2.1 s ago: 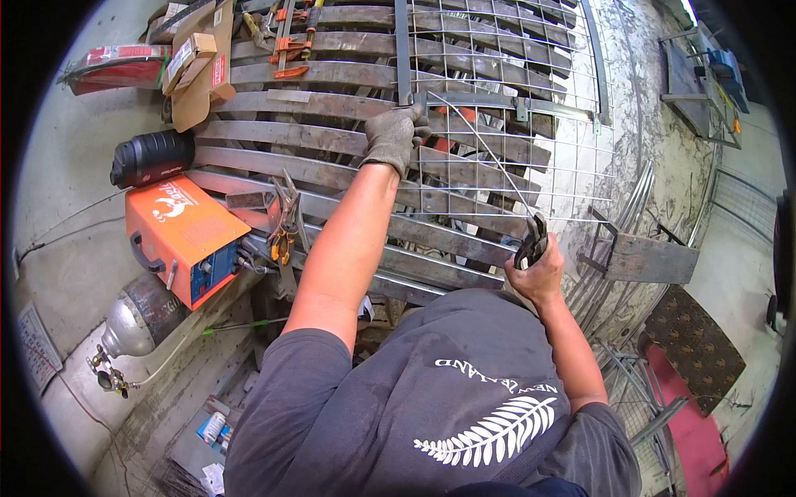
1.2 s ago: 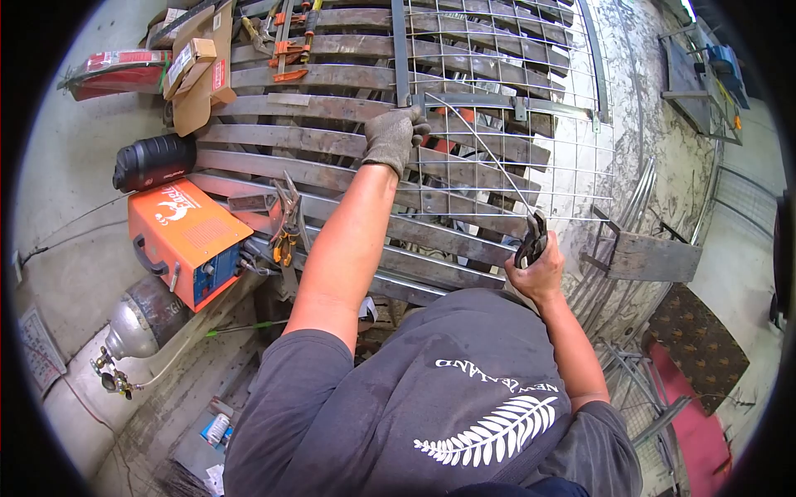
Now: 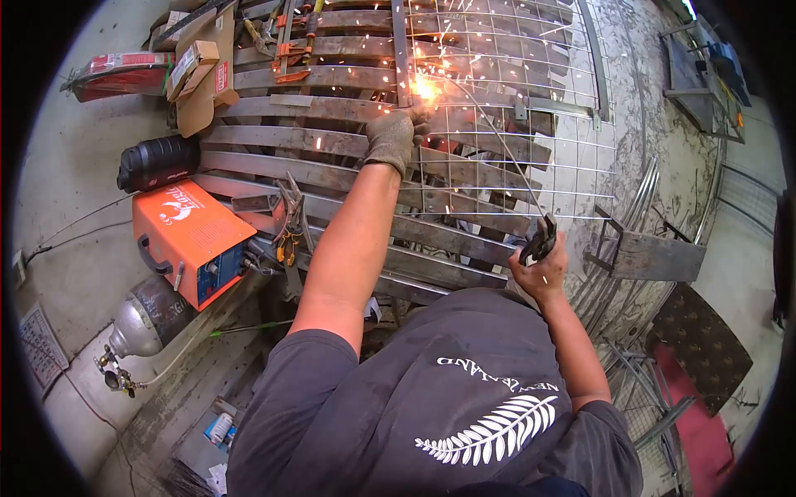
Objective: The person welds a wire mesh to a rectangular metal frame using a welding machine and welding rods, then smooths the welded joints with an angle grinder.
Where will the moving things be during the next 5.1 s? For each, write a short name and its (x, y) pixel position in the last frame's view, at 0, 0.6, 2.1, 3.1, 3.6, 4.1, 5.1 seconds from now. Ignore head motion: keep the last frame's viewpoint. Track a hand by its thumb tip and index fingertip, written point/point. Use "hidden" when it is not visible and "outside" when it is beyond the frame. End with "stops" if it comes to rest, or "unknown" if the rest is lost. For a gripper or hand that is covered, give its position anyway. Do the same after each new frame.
black electrode holder with welding rod: (540, 241) (573, 274) (453, 268) (455, 260) (456, 261) (456, 261) (470, 269)
left hand: (419, 107)/(420, 112) (421, 138)/(410, 117) (456, 292)/(465, 286) (459, 288)/(466, 282) stops
right hand: (516, 250)/(542, 223) (560, 291)/(581, 262) (467, 289)/(457, 258) (464, 283)/(460, 254) (466, 283)/(461, 253) (464, 286)/(459, 254) (467, 286)/(476, 258)

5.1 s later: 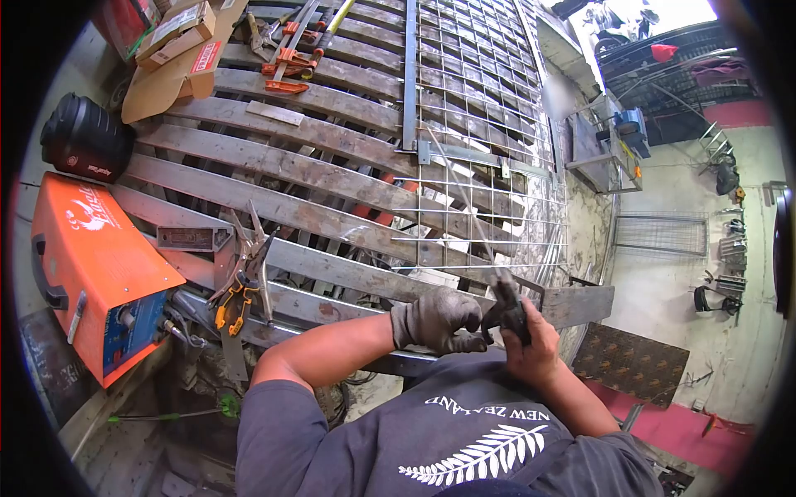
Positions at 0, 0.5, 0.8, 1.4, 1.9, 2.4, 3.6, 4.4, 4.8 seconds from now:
black electrode holder with welding rod: (509, 307) (528, 302) (530, 310) (513, 313) (482, 308) stops
left hand: (476, 345)/(488, 325) (481, 348)/(468, 326) (479, 353)/(472, 324) (483, 350)/(496, 322) (483, 335)/(499, 325) stops
right hand: (504, 327)/(519, 292) (527, 320)/(533, 291) (525, 327)/(537, 294) (513, 331)/(527, 293) (494, 332)/(501, 294) stops

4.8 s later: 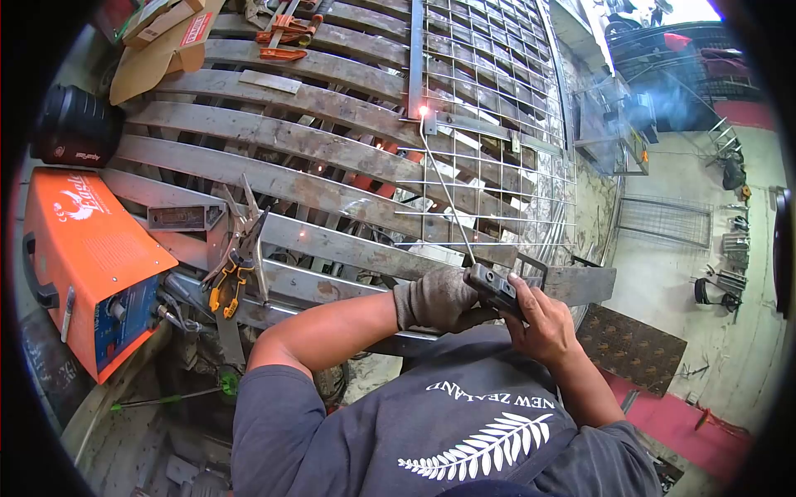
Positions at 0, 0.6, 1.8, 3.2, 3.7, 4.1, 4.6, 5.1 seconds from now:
black electrode holder with welding rod: (494, 288) (495, 287) (495, 286) (497, 285) (512, 290) (517, 263) stops
left hand: (492, 315)/(508, 305) (488, 311)/(503, 298) (487, 314)/(500, 298) (485, 312)/(497, 297) (483, 308)/(494, 291) (524, 283)/(524, 269) (515, 280)/(515, 268) (504, 280)/(504, 272)
right hand: (504, 312)/(512, 273) (504, 311)/(511, 271) (505, 310)/(511, 272) (505, 308)/(512, 268) (496, 310)/(518, 269) (499, 286)/(529, 247) (498, 281)/(521, 252) (495, 283)/(515, 249)

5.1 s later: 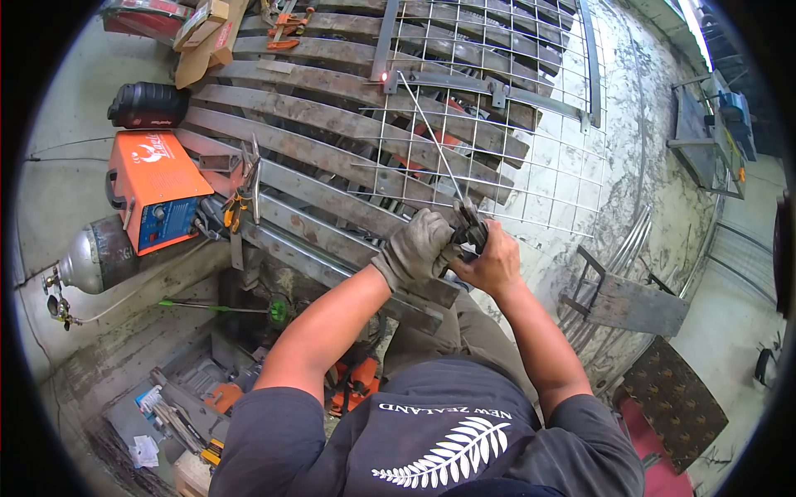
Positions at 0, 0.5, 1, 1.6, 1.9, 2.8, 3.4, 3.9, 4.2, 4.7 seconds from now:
black electrode holder with welding rod: (471, 231) (470, 227) (471, 226) (470, 226) (470, 226) (507, 234) (498, 232) (485, 237) (473, 228) (474, 224)
left hand: (455, 248)/(453, 239) (453, 247)/(454, 236) (452, 247)/(452, 237) (452, 248)/(451, 238) (455, 246)/(452, 237) (459, 256)/(454, 233) (449, 253)/(450, 229) (432, 231)/(459, 208) (447, 243)/(463, 224) (449, 237)/(462, 221)
right hand: (453, 252)/(478, 217) (453, 253)/(480, 217) (454, 250)/(480, 215) (454, 252)/(480, 218) (453, 253)/(481, 219) (471, 258)/(511, 201) (469, 266)/(506, 209) (461, 259)/(491, 211) (448, 251)/(477, 210) (448, 253)/(482, 206)

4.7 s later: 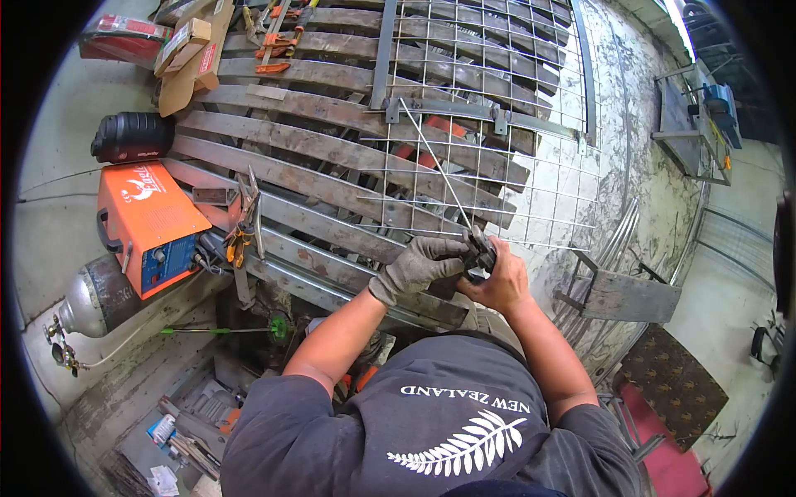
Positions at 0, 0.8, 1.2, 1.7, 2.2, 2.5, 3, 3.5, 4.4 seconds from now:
right hand: (457, 279)/(488, 234) (462, 281)/(500, 244) (454, 279)/(483, 235) stops

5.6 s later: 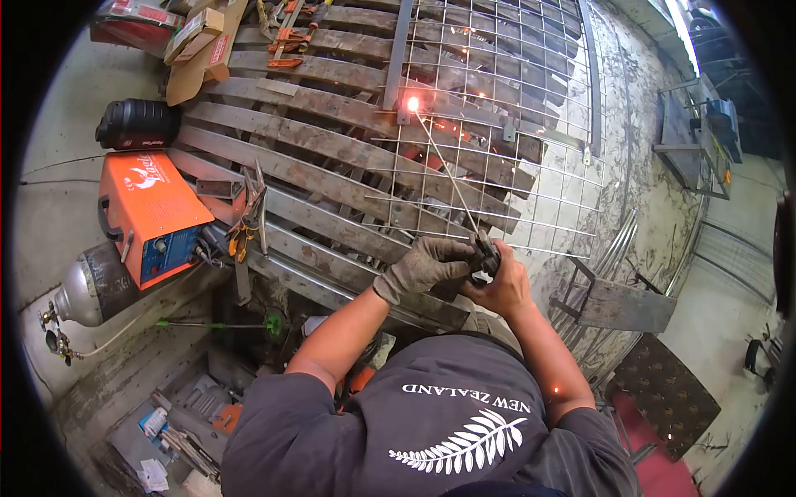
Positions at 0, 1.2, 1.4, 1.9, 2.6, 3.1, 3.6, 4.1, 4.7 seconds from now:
black electrode holder with welding rod: (486, 256) (486, 255) (487, 254) (485, 254) (523, 284) (577, 359) (602, 385) (608, 366) (397, 303)
rectangular metal frame with wire mesh: (499, 68) (499, 68) (499, 68) (499, 68) (499, 68) (525, 54) (532, 55) (533, 60) (440, 51)
left hand: (465, 270)/(477, 254) (466, 268)/(478, 254) (466, 268)/(476, 256) (468, 267)/(478, 255) (474, 266)/(483, 259) (515, 285)/(520, 266) (552, 270)/(535, 250) (495, 308)/(487, 297) (283, 293)/(252, 282)
right hand: (462, 282)/(490, 237) (460, 280)/(489, 236) (461, 282)/(489, 237) (462, 282)/(483, 238) (497, 289)/(532, 265) (553, 359)/(595, 349) (582, 385)/(620, 381) (580, 373)/(608, 365) (403, 315)/(393, 283)

